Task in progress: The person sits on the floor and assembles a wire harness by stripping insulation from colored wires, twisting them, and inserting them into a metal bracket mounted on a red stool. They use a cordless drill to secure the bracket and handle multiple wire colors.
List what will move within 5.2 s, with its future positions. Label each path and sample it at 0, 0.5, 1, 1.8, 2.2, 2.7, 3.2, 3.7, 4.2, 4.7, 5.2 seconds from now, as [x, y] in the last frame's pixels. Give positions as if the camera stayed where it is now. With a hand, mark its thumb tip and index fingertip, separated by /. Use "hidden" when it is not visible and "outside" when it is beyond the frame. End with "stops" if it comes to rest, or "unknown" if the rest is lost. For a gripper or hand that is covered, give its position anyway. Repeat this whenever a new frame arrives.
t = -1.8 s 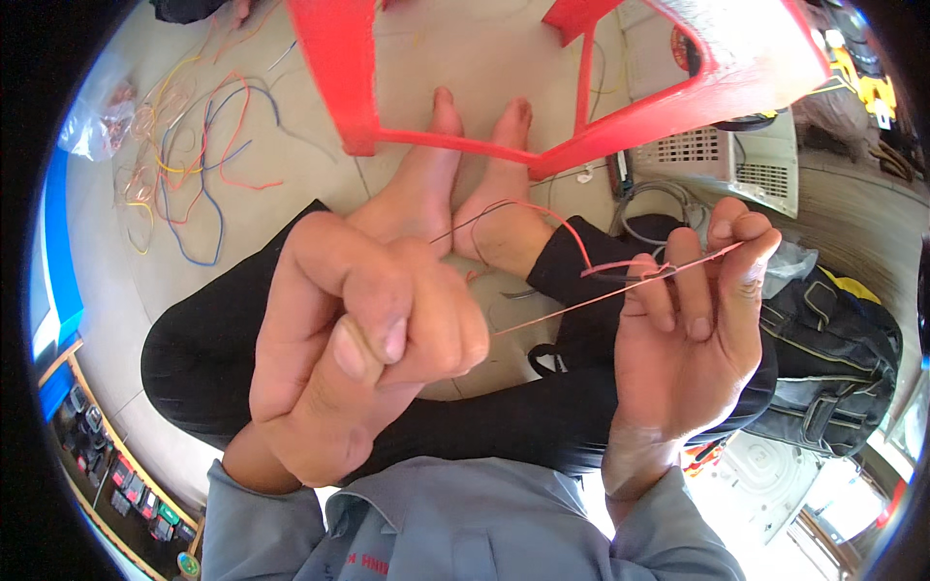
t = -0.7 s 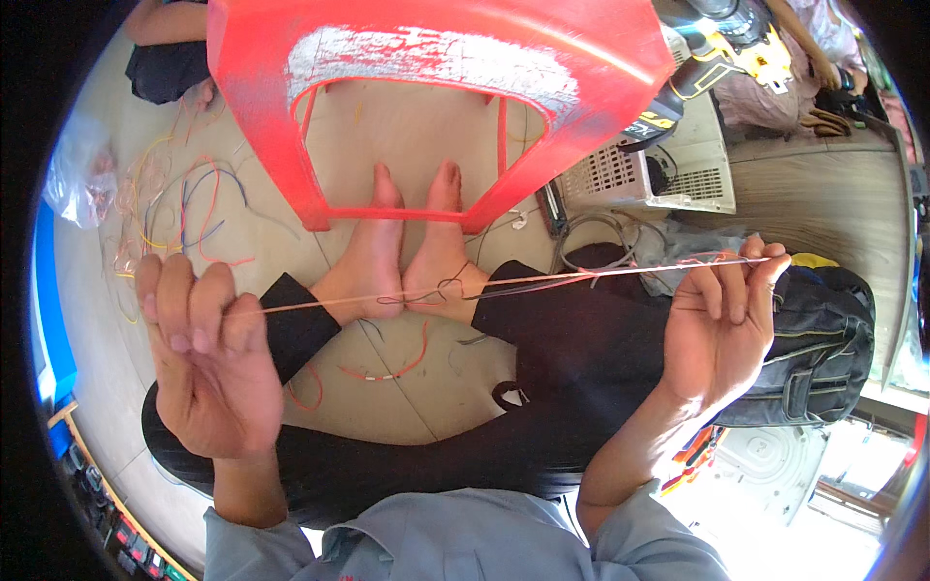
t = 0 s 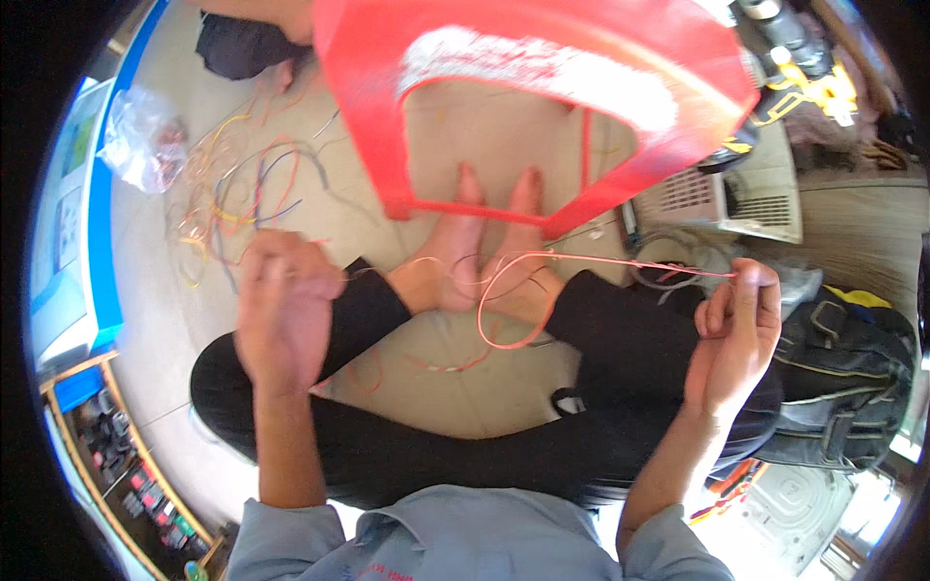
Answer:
red and black insulated wire: [559, 259] [478, 286] [449, 349] [470, 314] [500, 301] [469, 317] [468, 328] [478, 298] [571, 228] [622, 221] [651, 200]
bare copper wire strand: [392, 269] [445, 301] [353, 384] [346, 299] [450, 360] [437, 316] [424, 336] [287, 307] [224, 253] [237, 239] [173, 231]
left hand: [276, 261]/[288, 255] [400, 307]/[413, 302] [252, 393]/[260, 379] [282, 223]/[299, 201] [446, 398]/[425, 355] [408, 311]/[407, 286] [406, 316]/[327, 359] [207, 270]/[200, 332] [138, 225]/[136, 284] [119, 230]/[123, 241] [88, 226]/[93, 222]
right hand: [753, 274]/[738, 270] [557, 320]/[555, 265] [449, 330]/[455, 319] [480, 336]/[485, 327] [509, 315]/[506, 294] [467, 344]/[476, 318] [472, 347]/[481, 326] [636, 296]/[633, 290] [828, 285]/[804, 277] [869, 296]/[860, 280] [897, 319]/[889, 310]

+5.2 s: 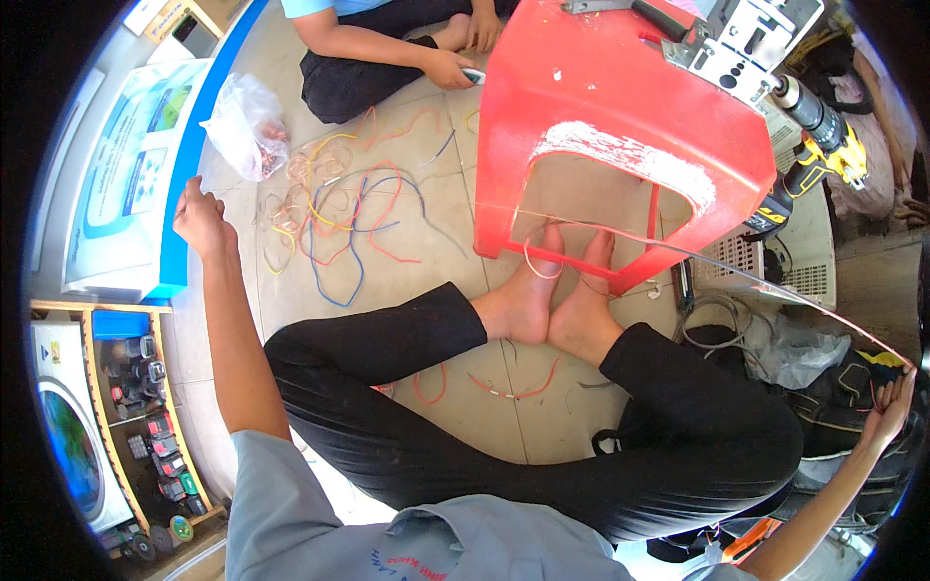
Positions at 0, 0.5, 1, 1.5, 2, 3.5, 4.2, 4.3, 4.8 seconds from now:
red and black insulated wire: [697, 256] [700, 286] [646, 273] [502, 272] [464, 281] [481, 277] [473, 282] [473, 293] [478, 302]
bare copper wire strand: [371, 202] [387, 217] [371, 251] [386, 299] hidden [430, 342] [443, 300] [446, 293] [406, 293]
left hand: [195, 178]/[201, 178] [194, 190]/[199, 208] [223, 190]/[230, 189] [347, 260]/[323, 293] [319, 304]/[332, 285] [444, 289]/[445, 289] [444, 261]/[435, 289] [448, 275]/[421, 303] [371, 259]/[343, 297]
right hand: [914, 374]/[908, 367] [912, 378]/[906, 373] [862, 349]/[855, 350] [546, 339]/[551, 293] [452, 255]/[450, 255] [465, 371]/[446, 353] [494, 287]/[497, 298] [496, 301]/[499, 311] [517, 336]/[512, 337]

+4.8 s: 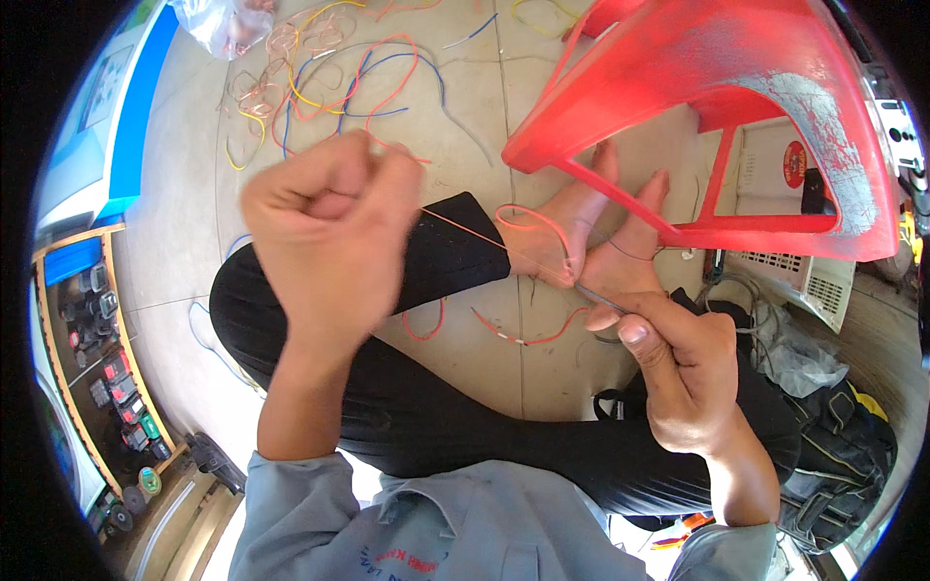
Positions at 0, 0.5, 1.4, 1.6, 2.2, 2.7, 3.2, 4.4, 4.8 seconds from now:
red and black insulated wire: [564, 254] [653, 245] [779, 124] [798, 236] [753, 245] [572, 249] [581, 269] [575, 282] [511, 241]
bare copper wire strand: [453, 225] [362, 87] hidden outside [347, 95] [457, 229] hidden hidden hidden
left hand: [391, 157]/[336, 223] [227, 41]/[183, 110] unknown
right hand: [617, 319]/[600, 313] [771, 354]/[747, 354] [872, 416]/[850, 417] [851, 410]/[835, 414] [844, 406]/[830, 409] [721, 337]/[736, 290] [604, 292]/[602, 279] [578, 295]/[567, 291] [522, 264]/[506, 273]

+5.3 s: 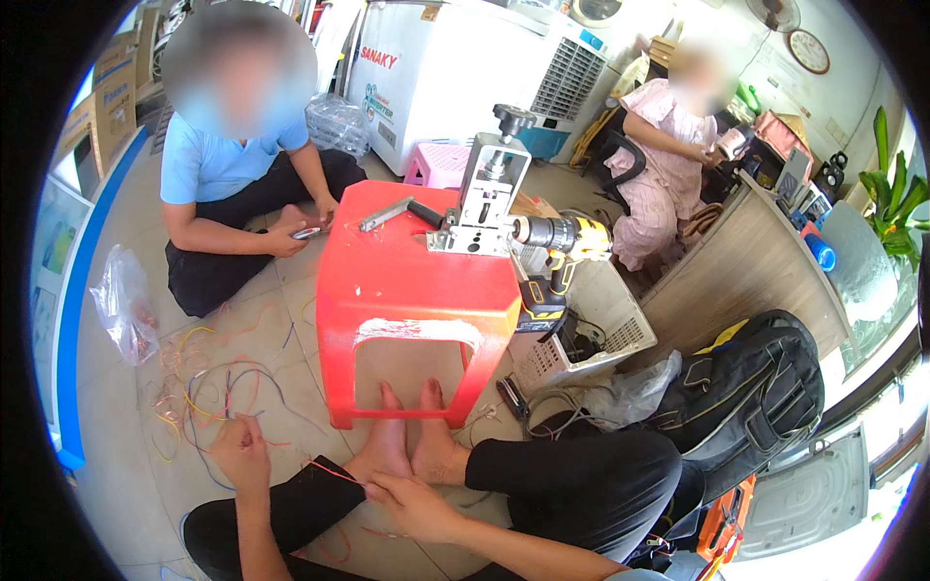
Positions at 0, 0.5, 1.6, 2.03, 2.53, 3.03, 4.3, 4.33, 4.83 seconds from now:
red and black insulated wire: [341, 475] [386, 481] [560, 396] [604, 392] [615, 400] [618, 411] [409, 533] [390, 514] [345, 524]
bare copper wire strand: [286, 447] [244, 447] [257, 360] [167, 380] [195, 287] [178, 364] stops
left hand: [250, 417]/[248, 440] [190, 396]/[194, 420] [121, 306]/[123, 324] [146, 311]/[148, 330] [149, 244]/[146, 247] [151, 318]/[142, 305] [352, 552]/[371, 554] [322, 548]/[345, 551] outside
right hand: [367, 486]/[367, 489] [475, 509]/[451, 495] [652, 391]/[653, 395] [633, 395]/[639, 403] [647, 388]/[650, 400] [631, 406]/[638, 406] [476, 526]/[484, 519] [473, 534]/[479, 527] outside/[485, 580]

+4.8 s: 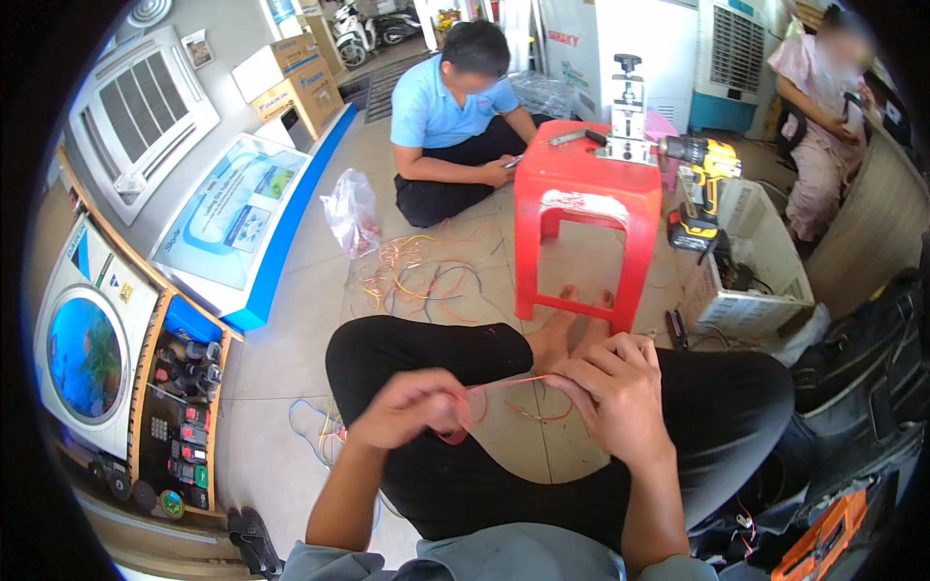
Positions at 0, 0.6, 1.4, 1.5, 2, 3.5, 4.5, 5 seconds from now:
red and black insulated wire: [494, 385] [498, 369] [552, 367] stops
yellow insulated wire: hidden hidden hidden hidden hidden [644, 271] [647, 286] [649, 289]
left hand: [439, 394]/[450, 400] [345, 353]/[341, 359] [430, 321]/[437, 316] [439, 337]/[447, 334] [554, 391]/[547, 374] [623, 262]/[628, 276] [633, 301]/[632, 291] [636, 299]/[642, 302]
right hand: [565, 385]/[569, 370] [760, 293]/[747, 283] [660, 298]/[661, 290] [655, 295]/[654, 289] [652, 303]/[652, 292] [633, 280]/[637, 262] [651, 279]/[649, 273] [655, 280]/[652, 274]

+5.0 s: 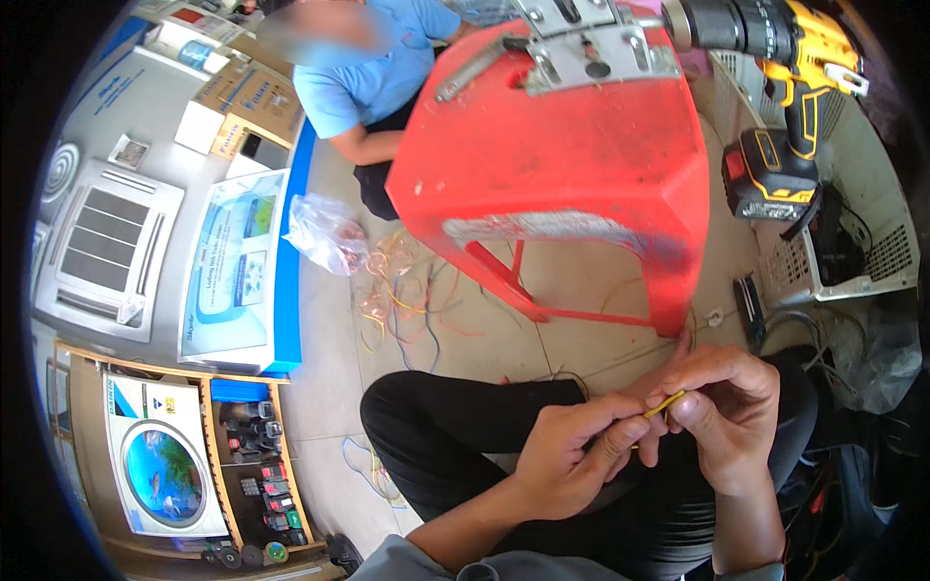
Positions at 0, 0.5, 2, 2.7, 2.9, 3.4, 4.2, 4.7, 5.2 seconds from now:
yellow insulated wire: [664, 404] [644, 419] [654, 434] [715, 417] [654, 414] [541, 386] [370, 390] [352, 363] hidden
left hand: [638, 421]/[655, 407] [626, 434]/[636, 410] [626, 442]/[633, 420] [582, 458]/[582, 449] [481, 423]/[480, 421] [553, 433]/[561, 434] [366, 342]/[368, 346] [355, 370]/[359, 374] [341, 414]/[345, 406]
right hand: [674, 397]/[669, 387] [652, 420]/[674, 396] [659, 434]/[686, 442] [915, 322]/[913, 314] unknown

